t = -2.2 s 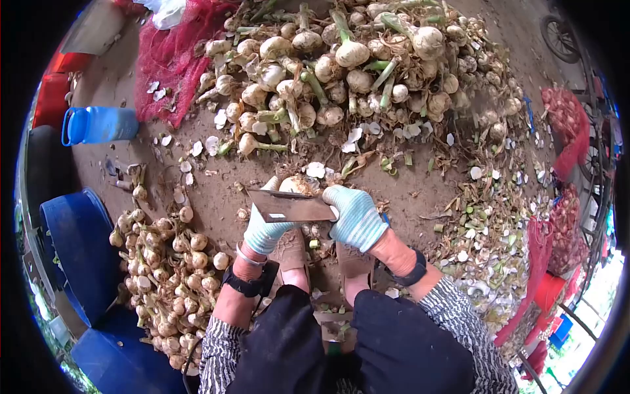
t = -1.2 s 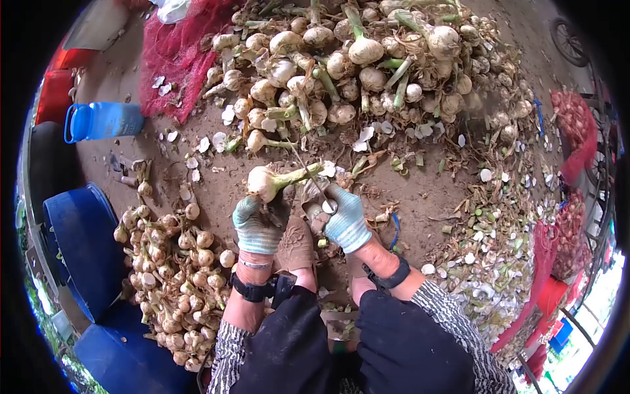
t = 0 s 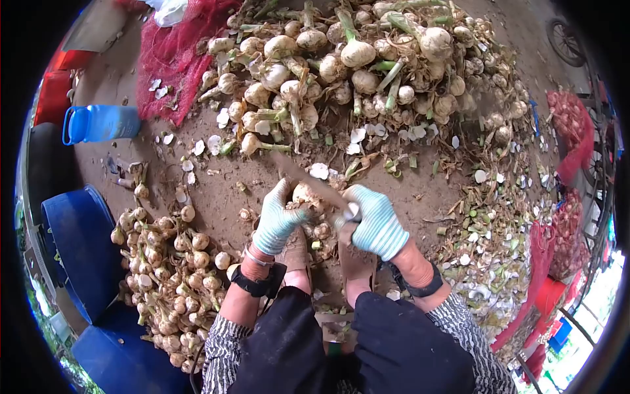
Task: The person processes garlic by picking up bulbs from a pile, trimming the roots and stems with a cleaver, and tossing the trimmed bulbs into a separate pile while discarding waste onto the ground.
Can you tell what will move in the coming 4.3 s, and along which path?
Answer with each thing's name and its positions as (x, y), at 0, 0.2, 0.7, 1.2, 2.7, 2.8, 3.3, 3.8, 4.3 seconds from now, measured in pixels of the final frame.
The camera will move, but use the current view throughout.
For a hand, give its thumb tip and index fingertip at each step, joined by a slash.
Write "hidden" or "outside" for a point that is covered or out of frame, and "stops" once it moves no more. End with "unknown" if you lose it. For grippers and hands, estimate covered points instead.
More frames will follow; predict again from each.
metal cleaver: (313, 183) (301, 211) (315, 216) (328, 170) (503, 321) hidden hidden outside outside
left hand: (316, 213)/(305, 187) (321, 221)/(304, 181) (320, 233)/(312, 197) (313, 219)/(303, 191) unknown
right hand: (341, 218)/(345, 204) (343, 233)/(340, 212) (344, 221)/(346, 212) (320, 213)/(323, 206) (468, 341)/(426, 356) outside unknown

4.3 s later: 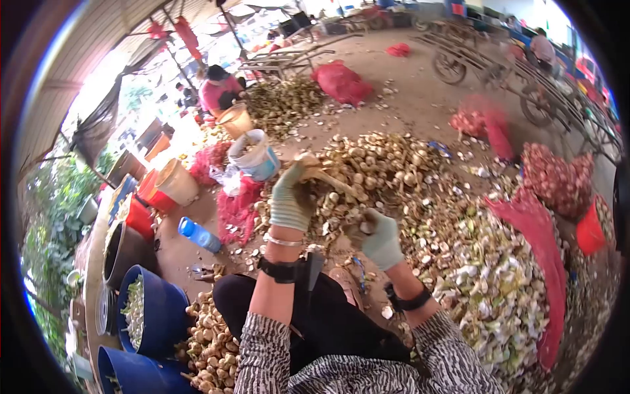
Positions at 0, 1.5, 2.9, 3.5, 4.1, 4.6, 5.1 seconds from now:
metal cleaver: (362, 212) (319, 229) (278, 253) (285, 221) (292, 232) (283, 253) (316, 237)
garlic bulb with long green stem: hidden hidden hidden hidden (277, 236) (281, 245) (274, 249)
left hand: (298, 162)/(309, 160) (278, 242)/(273, 249) (281, 255)/(283, 252) (229, 273)/(241, 269) (272, 237)/(281, 235) (280, 250)/(279, 247) (276, 250)/(275, 243)
right hand: (354, 230)/(357, 228) (318, 239)/(320, 235) (292, 251)/(290, 247) (297, 223)/(296, 220) (294, 243)/(298, 239) (295, 253)/(293, 247) (312, 244)/(315, 243)

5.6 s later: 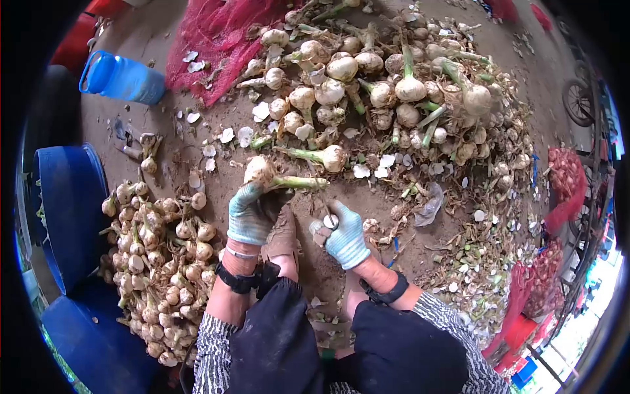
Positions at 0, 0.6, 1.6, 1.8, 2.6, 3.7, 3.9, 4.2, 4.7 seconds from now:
metal cleaver: (323, 202) (320, 126) (292, 216) (288, 219) (312, 187) (344, 144) (316, 172) (289, 204) (355, 147)
garlic bulb with thick green stem: (334, 158) (332, 157) (290, 198) (286, 200) (262, 216) hidden hidden hidden hidden
garlic bulb with stem: hidden hidden (327, 115) (327, 115) (327, 115) (303, 164) (292, 180) (295, 185) (289, 210)
left hand: (255, 183)/(271, 166) (202, 215)/(211, 205) (297, 224)/(289, 195) (296, 223)/(290, 197) (255, 199)/(267, 194) (288, 167)/(303, 153) (289, 191)/(288, 166) (305, 205)/(289, 172) (296, 221)/(295, 197)
right hand: (308, 220)/(325, 220) (331, 164)/(341, 152) (323, 230)/(325, 215) (318, 227)/(320, 215) (325, 219)/(330, 207) (330, 184)/(331, 185) (332, 203)/(333, 189) (326, 217)/(323, 201) (344, 186)/(346, 182)

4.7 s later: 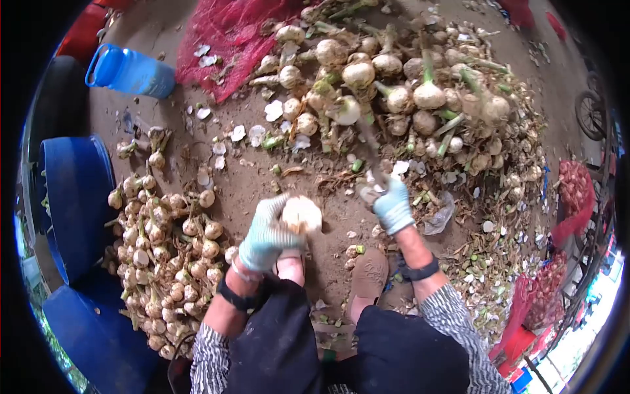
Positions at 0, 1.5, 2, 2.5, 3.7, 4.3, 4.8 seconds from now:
metal cleaver: (370, 153) (335, 96) (344, 201) (294, 234) (320, 208) (363, 164) (326, 106)
large white garlic bulb: (345, 109) hidden (300, 213) (289, 222) (265, 219) (180, 257) hidden
left hand: (307, 229)/(306, 203) (218, 196)/(239, 193) (291, 211)/(303, 190) (302, 242)/(297, 216) (246, 190)/(274, 192) (153, 259)/(177, 238) (240, 195)/(252, 186)
right hand: (357, 192)/(358, 189) (327, 126)/(316, 127) (338, 231)/(343, 216) (331, 254)/(330, 235) (318, 232)/(326, 217) (360, 194)/(365, 193) (340, 137)/(341, 131)

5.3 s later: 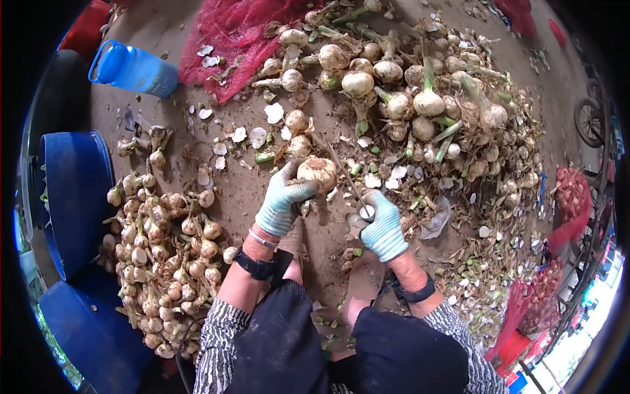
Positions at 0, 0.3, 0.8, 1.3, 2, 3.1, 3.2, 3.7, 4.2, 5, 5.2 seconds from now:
metal cleaver: (345, 177) (315, 212) (371, 196) (338, 164) (374, 175) (322, 186) (314, 202) (303, 214) (308, 205) (305, 117) (291, 112)
large tan garlic bulb: (317, 174) (323, 192) (314, 239) (295, 217) (154, 268) hidden hidden hidden hidden hidden hidden
small garlic bulb with stem: (299, 147) (299, 147) (299, 147) (299, 147) (299, 147) (326, 201) (322, 197) (309, 204) (269, 186) hidden hidden
small round garlic bulb: (296, 121) (296, 121) (296, 121) (296, 121) (296, 121) (296, 121) (296, 121) (296, 121) (296, 121) (296, 121) (292, 137)
left hand: (313, 185)/(315, 162) (324, 205)/(317, 176) (318, 237)/(317, 205) (278, 197)/(294, 197) (143, 258)/(137, 247) (326, 210)/(322, 188) (321, 216)/(314, 192) (311, 220)/(305, 197) (266, 194)/(275, 177) (140, 261)/(159, 243) (234, 185)/(247, 181)
right hand: (351, 216)/(356, 203) (348, 228)/(351, 214) (366, 200)/(372, 193) (321, 221)/(327, 209) (369, 209)/(373, 202) (339, 223)/(344, 205) (340, 231)/(343, 212) (334, 233)/(336, 220) (319, 235)/(332, 230) (316, 148)/(322, 141) (317, 137)/(318, 131)

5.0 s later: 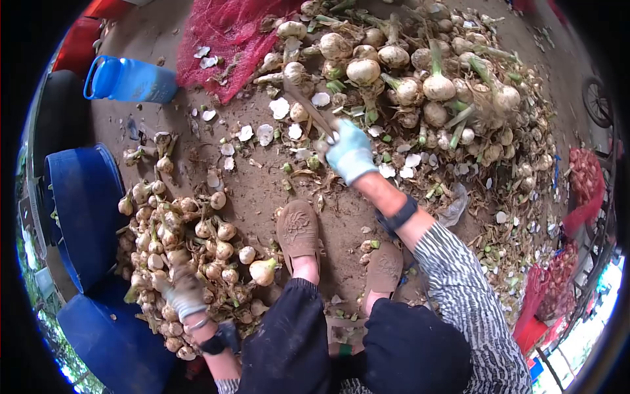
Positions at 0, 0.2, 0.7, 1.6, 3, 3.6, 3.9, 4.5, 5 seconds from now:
metal cleaver: (311, 110) (296, 106) (304, 169) (322, 171) (313, 91) (305, 192) (307, 197) (349, 144) (315, 171)
small round garlic bulb: (299, 112) (297, 130) (294, 175) (283, 182) hidden hidden hidden hidden hidden
large garlic bulb with thick stem: (363, 72) (363, 72) (363, 72) (363, 72) (327, 112) (302, 174) (301, 180) (315, 197) (267, 205)
left hand: (155, 270)/(173, 251) (243, 187)/(257, 181) (297, 183)/(293, 165) (287, 191)/(280, 172) (313, 143)/(309, 132) (316, 197)/(304, 174) (310, 201)/(305, 184) (325, 220)/(302, 174) (237, 190)/(273, 182)
right hand: (325, 141)/(331, 134) (325, 129)/(327, 123) (334, 201)/(338, 182) (336, 203)/(347, 196) (343, 121)/(347, 108) (342, 217)/(345, 198) (339, 211)/(339, 197) (328, 194)/(332, 186) (328, 209)/(340, 201)

